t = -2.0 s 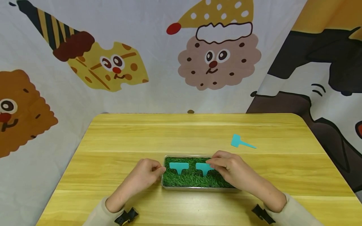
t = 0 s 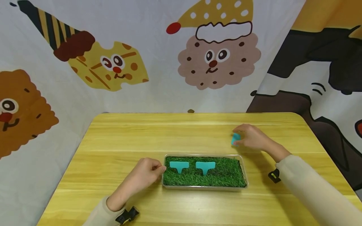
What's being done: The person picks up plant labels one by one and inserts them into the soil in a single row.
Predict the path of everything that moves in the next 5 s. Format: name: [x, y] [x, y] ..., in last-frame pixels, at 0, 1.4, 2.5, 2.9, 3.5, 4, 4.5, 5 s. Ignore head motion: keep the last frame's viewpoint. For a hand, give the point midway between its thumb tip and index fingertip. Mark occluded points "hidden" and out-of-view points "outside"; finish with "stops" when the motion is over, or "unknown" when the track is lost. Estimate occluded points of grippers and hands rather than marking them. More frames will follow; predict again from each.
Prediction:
teal T-shaped plant label: [236, 139] [238, 138] [246, 128] [248, 128] [250, 131] [249, 135] [240, 148] [236, 157]
right hand: [234, 138] [238, 133] [253, 126] [258, 126] [262, 131] [261, 136] [252, 149] [247, 158]

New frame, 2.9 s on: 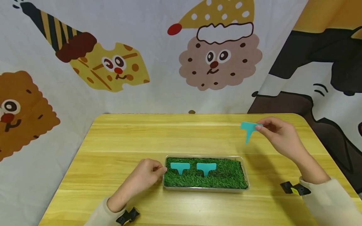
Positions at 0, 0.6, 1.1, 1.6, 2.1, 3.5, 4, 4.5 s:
teal T-shaped plant label: [249, 129] [251, 132] [250, 137] [241, 149] [237, 158] [233, 167] [231, 167] hidden
right hand: [259, 127] [263, 132] [262, 138] [253, 150] [248, 159] [243, 167] [239, 168] unknown

